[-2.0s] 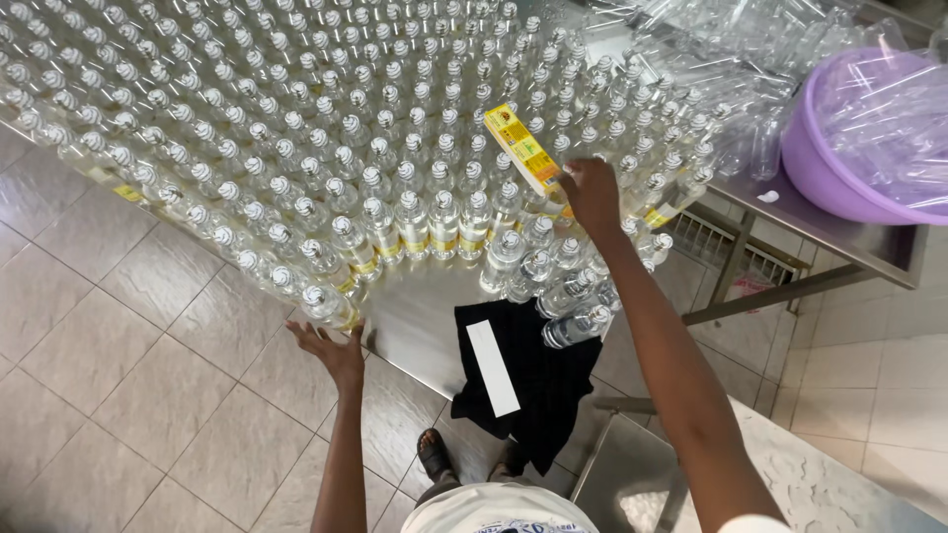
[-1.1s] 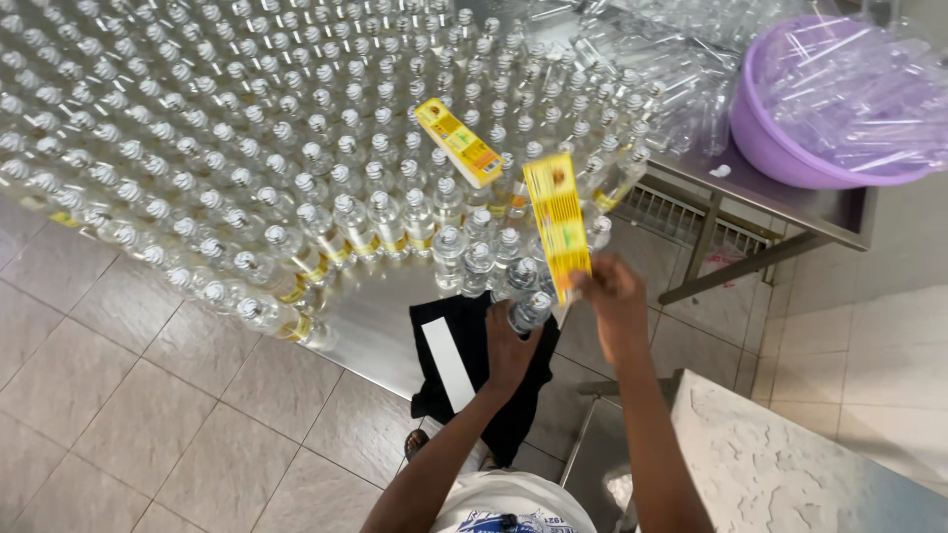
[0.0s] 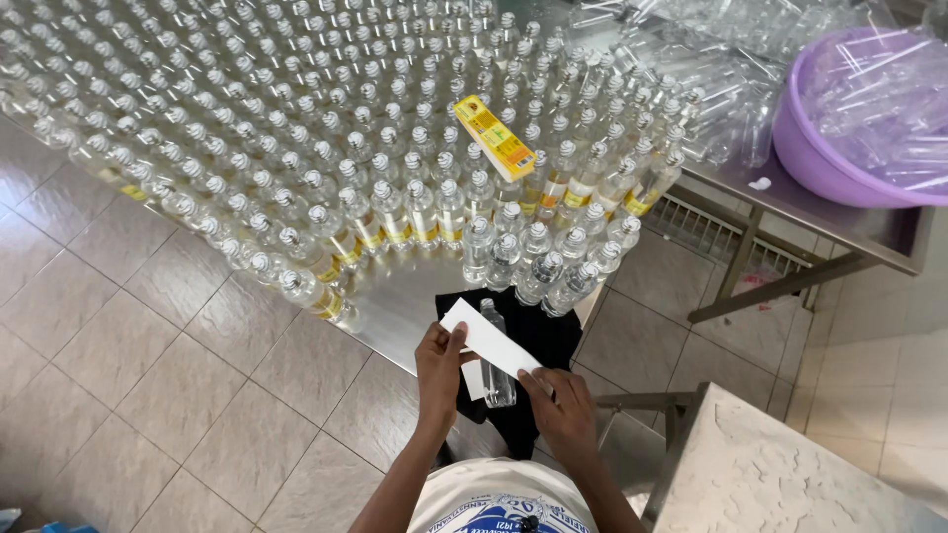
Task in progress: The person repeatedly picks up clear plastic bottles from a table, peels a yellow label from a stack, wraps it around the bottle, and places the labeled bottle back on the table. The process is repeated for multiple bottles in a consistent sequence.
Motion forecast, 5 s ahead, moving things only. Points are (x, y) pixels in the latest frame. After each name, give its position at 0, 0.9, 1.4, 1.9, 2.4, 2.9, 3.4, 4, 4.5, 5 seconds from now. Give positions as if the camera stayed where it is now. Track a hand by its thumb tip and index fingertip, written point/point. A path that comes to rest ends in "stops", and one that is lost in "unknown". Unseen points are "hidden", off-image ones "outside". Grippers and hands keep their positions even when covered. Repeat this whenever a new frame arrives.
yellow label: (492, 341) (503, 354) (500, 357) (502, 361) (487, 364) (496, 388) (504, 370) (541, 337) (568, 344) (504, 332)
left hand: (461, 324)/(458, 347) (485, 350)/(490, 348) (490, 352)/(494, 343) (496, 363)/(496, 350) (444, 329)/(439, 307) (499, 361)/(488, 327) (520, 378)/(502, 337) (399, 312)/(416, 303) (540, 376)/(525, 341) (482, 336)/(482, 349)
right hand: (528, 381)/(522, 372) (496, 368)/(501, 343) (496, 366)/(501, 343) (517, 361)/(505, 347) (524, 410)/(520, 410) (517, 363)/(510, 363) (515, 366)/(506, 361) (596, 352)/(590, 351) (595, 347)/(588, 349) (531, 369)/(521, 359)

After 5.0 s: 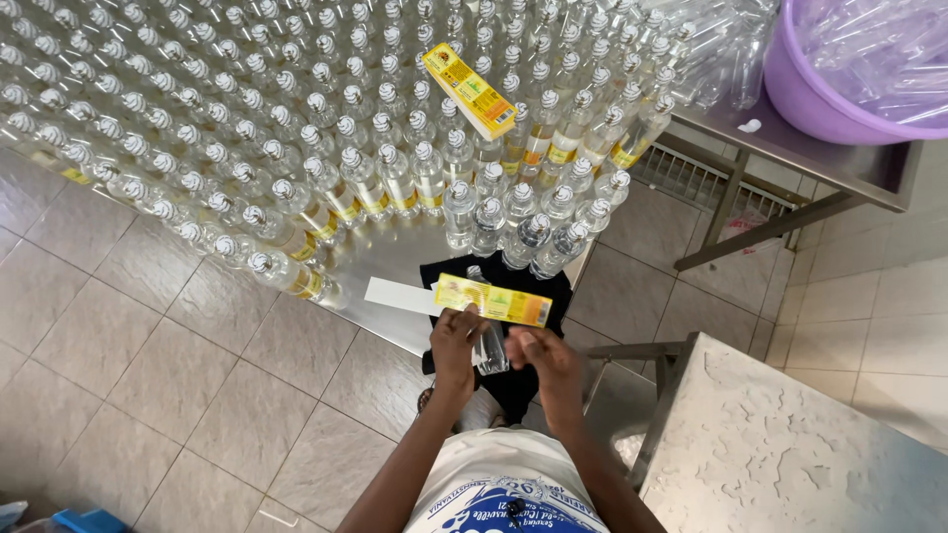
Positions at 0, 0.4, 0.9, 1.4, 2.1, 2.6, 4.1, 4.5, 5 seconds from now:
clear plastic bottle: (486, 329) (486, 329) (486, 329) (486, 329) (480, 313) (417, 323) (311, 247) stops
yellow label: (493, 301) (489, 331) (489, 342) (490, 344) (504, 343) (467, 339) (329, 260) stops
yellow label: hidden hidden hidden hidden hidden hidden hidden (473, 88) (444, 112)
left hand: (471, 305)/(472, 319) (473, 339)/(468, 339) (478, 344)/(473, 361) (476, 347)/(473, 360) (471, 354)/(443, 343) (472, 345)/(442, 325) (313, 389)/(308, 370) (312, 398)/(313, 382) (352, 355)/(358, 338)
right hand: (523, 337)/(513, 328) (507, 332)/(507, 332) (504, 339)/(513, 336) (501, 340)/(509, 339) (484, 356)/(507, 341) (452, 378)/(497, 311) (345, 255)/(346, 243) (487, 105)/(512, 94) (510, 133)/(500, 142)

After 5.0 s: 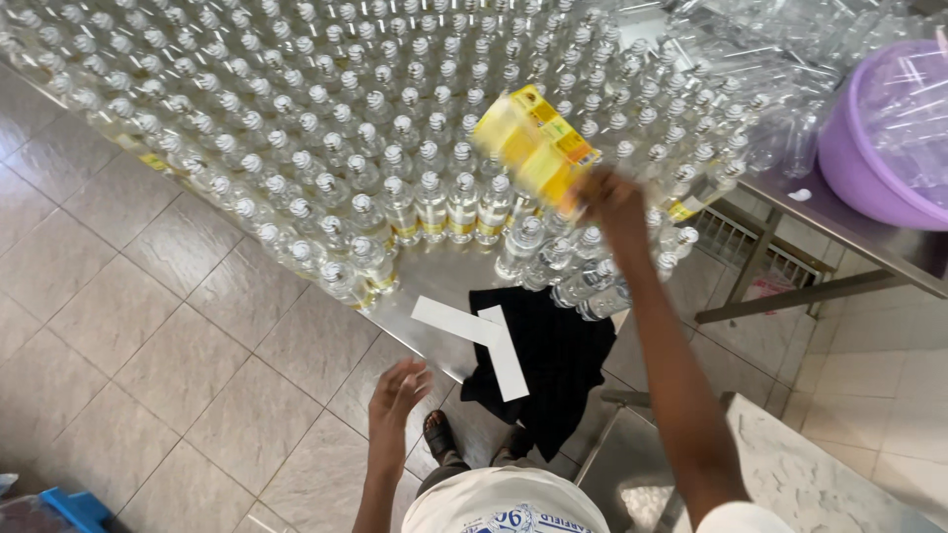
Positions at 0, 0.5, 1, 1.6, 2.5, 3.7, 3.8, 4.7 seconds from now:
clear plastic bottle: (610, 299) (610, 299) (608, 328) (548, 351) (563, 359) stops
yellow label: (530, 154) (448, 372) (454, 382) (510, 385) (551, 375) (512, 368) (522, 381) (549, 369)
left hand: (412, 379)/(414, 362) (441, 367)/(440, 362) (440, 385)/(436, 375) (500, 376)/(492, 364) (530, 370)/(532, 367) (487, 339)/(471, 314) (515, 345)/(500, 319) (542, 357)/(561, 364)
right hand: (591, 182)/(580, 189) (619, 318)/(653, 307) (588, 343)/(615, 338) (539, 364)/(530, 347) (538, 382)/(548, 355) (581, 427)/(566, 425) (604, 388)/(585, 380) (556, 377)/(548, 367)

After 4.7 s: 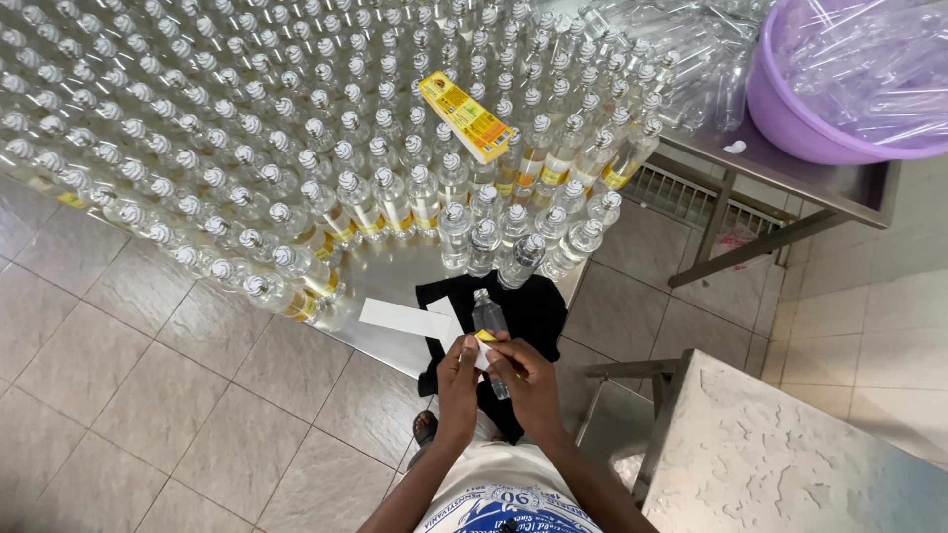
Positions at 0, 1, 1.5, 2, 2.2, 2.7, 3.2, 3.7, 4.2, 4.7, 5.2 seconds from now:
yellow label: (483, 349) (523, 329) (497, 330) (498, 350) (496, 364) (498, 366) (498, 368) (502, 371) stops
left hand: (471, 338)/(494, 343) (436, 314)/(428, 297) (483, 345)/(483, 337) (492, 360)/(494, 363) (492, 365)/(489, 379) (499, 366)/(491, 385) (497, 365)/(490, 384) (497, 369)/(493, 387) (495, 365)/(490, 383) (496, 367)/(492, 386) (488, 371)/(457, 360)
right hand: (491, 356)/(485, 348) (552, 334)/(546, 332) (490, 359)/(484, 332) (524, 346)/(525, 352) (517, 358)/(524, 359) (519, 360)/(523, 363) (520, 362)/(524, 364) (522, 364)/(525, 363) (523, 362)/(526, 362) (518, 362)/(524, 363) (506, 376)/(529, 364)

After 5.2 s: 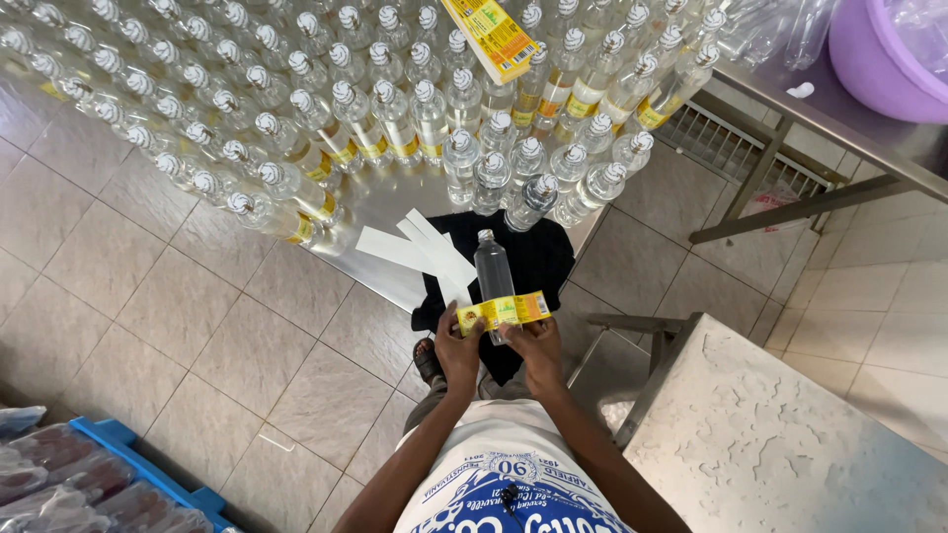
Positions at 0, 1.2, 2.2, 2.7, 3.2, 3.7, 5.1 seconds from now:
clear plastic bottle: (495, 283) (370, 283) (327, 168) stops
clear plastic bottle: (530, 203) (530, 203) (530, 203) (530, 203) (530, 203) (534, 204) (461, 300)
yellow label: (502, 311) (397, 302) (344, 187) stops
yellow label: hidden hidden (486, 19) (486, 14) (409, 233) (396, 304) (454, 293)
left hand: (482, 316)/(451, 301) (393, 306)/(375, 259) (293, 325)/(295, 315) (369, 297)/(370, 282) (400, 249)/(394, 247) (386, 303)/(390, 291) (437, 295)/(435, 306)
right hand: (498, 324)/(525, 313) (383, 304)/(389, 270) (503, 44)/(527, 21) (529, 15)/(541, 37) (453, 249)/(455, 245) (511, 222)/(538, 219) (449, 314)/(459, 284)

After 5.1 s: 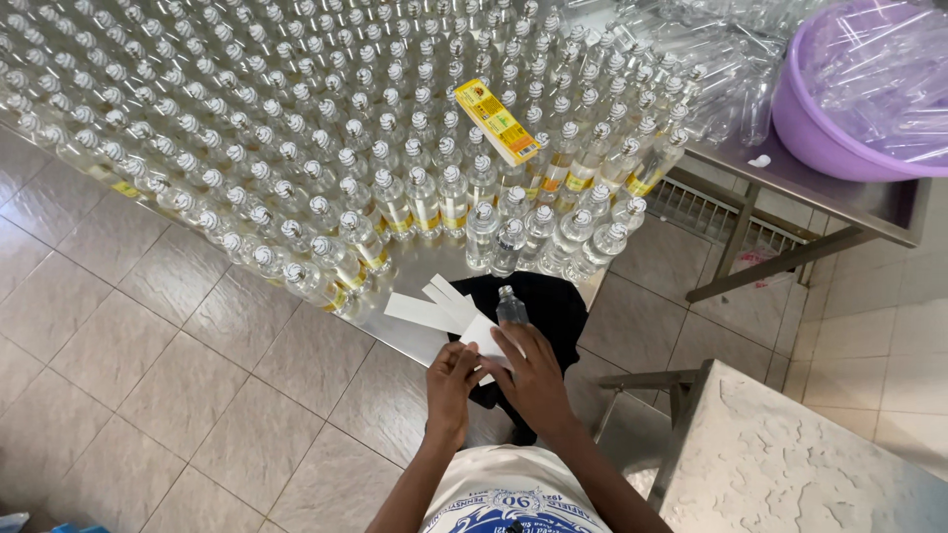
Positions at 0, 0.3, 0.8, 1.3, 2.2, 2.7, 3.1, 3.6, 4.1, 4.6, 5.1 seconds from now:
yellow label: (489, 342) (510, 355) (521, 355) (537, 340) (518, 357) (514, 347) (510, 360) (473, 355) (513, 346) (528, 355) (540, 314)
left hand: (473, 345)/(472, 356) (478, 340)/(484, 338) (489, 341)/(493, 332) (520, 371)/(504, 335) (499, 348)/(498, 336) (502, 346)/(503, 335) (508, 344)/(513, 336) (450, 319)/(442, 305) (465, 330)/(461, 323) (522, 340)/(530, 315) (419, 296)/(425, 298)
right hand: (486, 362)/(493, 333) (492, 357)/(495, 333) (501, 351)/(504, 328) (567, 317)/(569, 317) (503, 360)/(508, 333) (512, 356)/(515, 336) (526, 342)/(514, 343) (544, 396)/(533, 412) (544, 330)/(537, 334) (531, 337)/(523, 333) (583, 328)/(580, 326)

